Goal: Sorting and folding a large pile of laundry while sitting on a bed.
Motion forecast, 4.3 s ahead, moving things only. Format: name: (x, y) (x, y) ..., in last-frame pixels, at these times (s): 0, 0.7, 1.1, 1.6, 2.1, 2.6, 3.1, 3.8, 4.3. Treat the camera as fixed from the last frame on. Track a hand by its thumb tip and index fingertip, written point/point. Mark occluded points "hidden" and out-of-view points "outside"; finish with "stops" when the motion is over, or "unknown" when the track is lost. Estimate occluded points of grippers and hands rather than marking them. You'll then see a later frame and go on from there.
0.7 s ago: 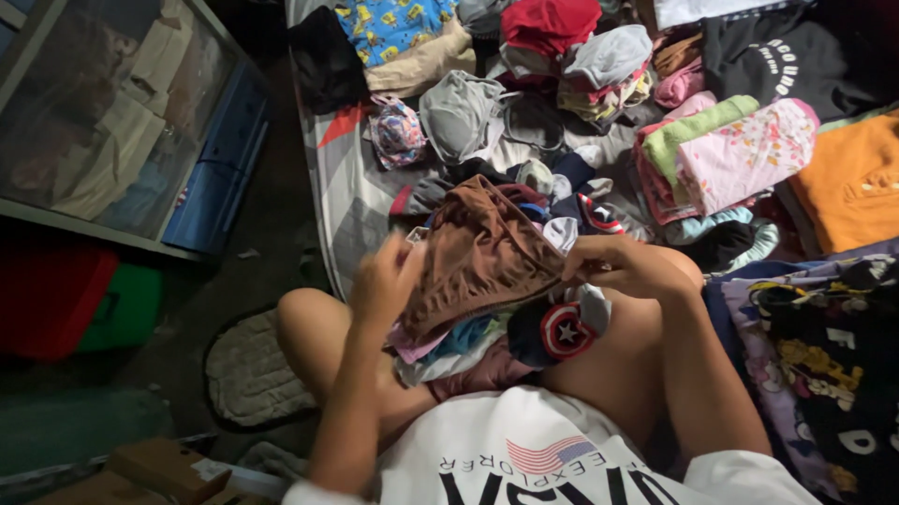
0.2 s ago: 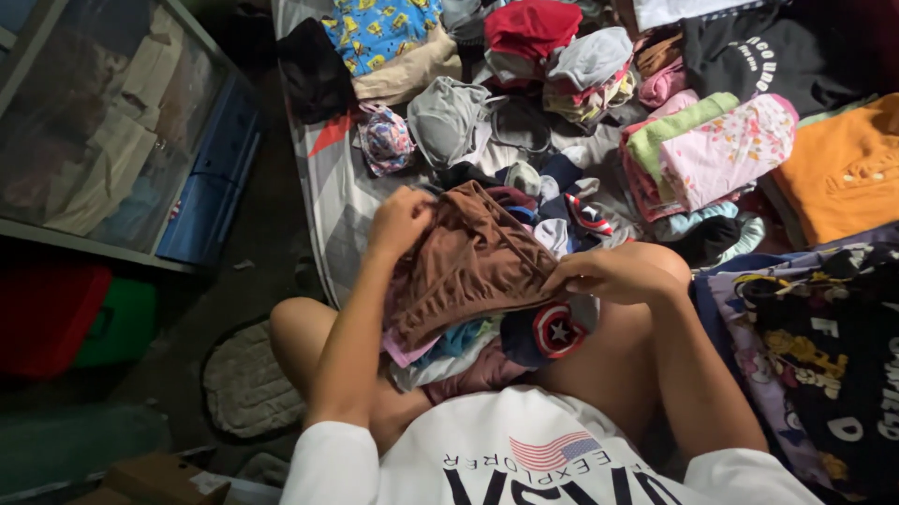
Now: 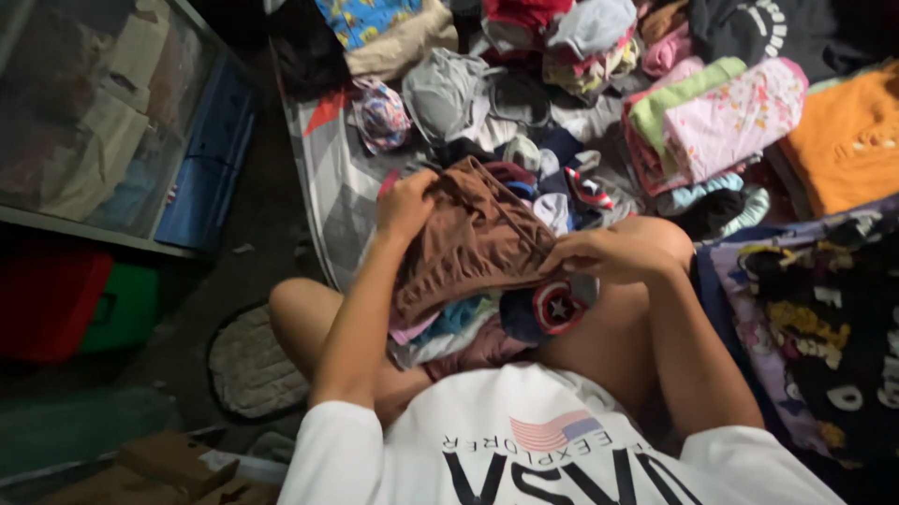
left hand: (437, 193)/(435, 179) (452, 244)/(443, 231) (407, 280)/(401, 279) (443, 296)/(456, 272) (442, 302)/(444, 295) (448, 277)/(448, 266) (461, 273)/(465, 267) (462, 244)/(449, 230) (460, 239)/(452, 242)
right hand: (571, 280)/(546, 273) (560, 282)/(544, 271) (558, 279)/(542, 268) (560, 271)/(544, 259) (553, 264)/(545, 255) (497, 291)/(483, 275) (498, 287)/(485, 270) (500, 270)/(489, 258) (495, 248)/(487, 228)

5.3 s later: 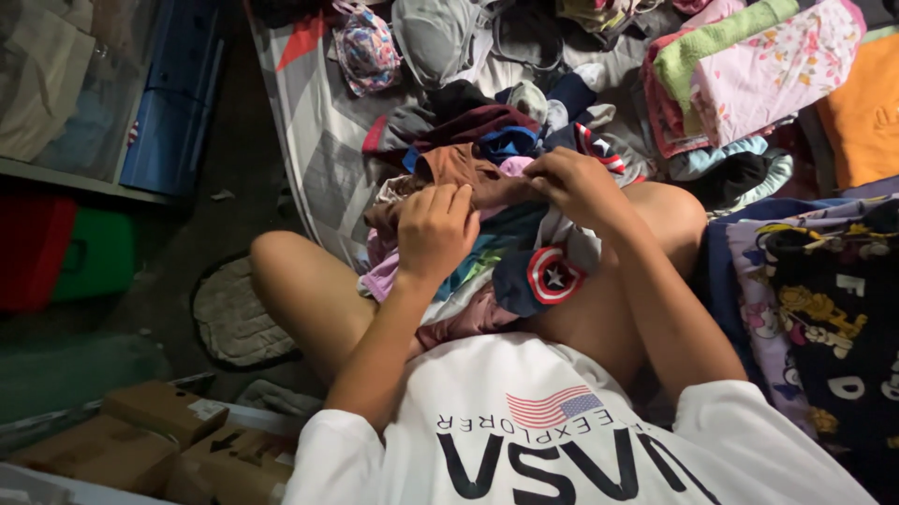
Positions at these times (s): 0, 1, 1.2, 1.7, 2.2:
brown underwear: (471, 180) (498, 190) (501, 199) (492, 216) (477, 181)
left hand: (475, 212)/(468, 187) (496, 182)/(499, 162) (500, 201)/(504, 171) (469, 189)/(488, 178) (454, 183)/(451, 158)
right hand: (534, 185)/(530, 171) (512, 178)/(521, 170) (507, 187)/(522, 183) (497, 197)/(509, 192) (493, 250)/(477, 211)

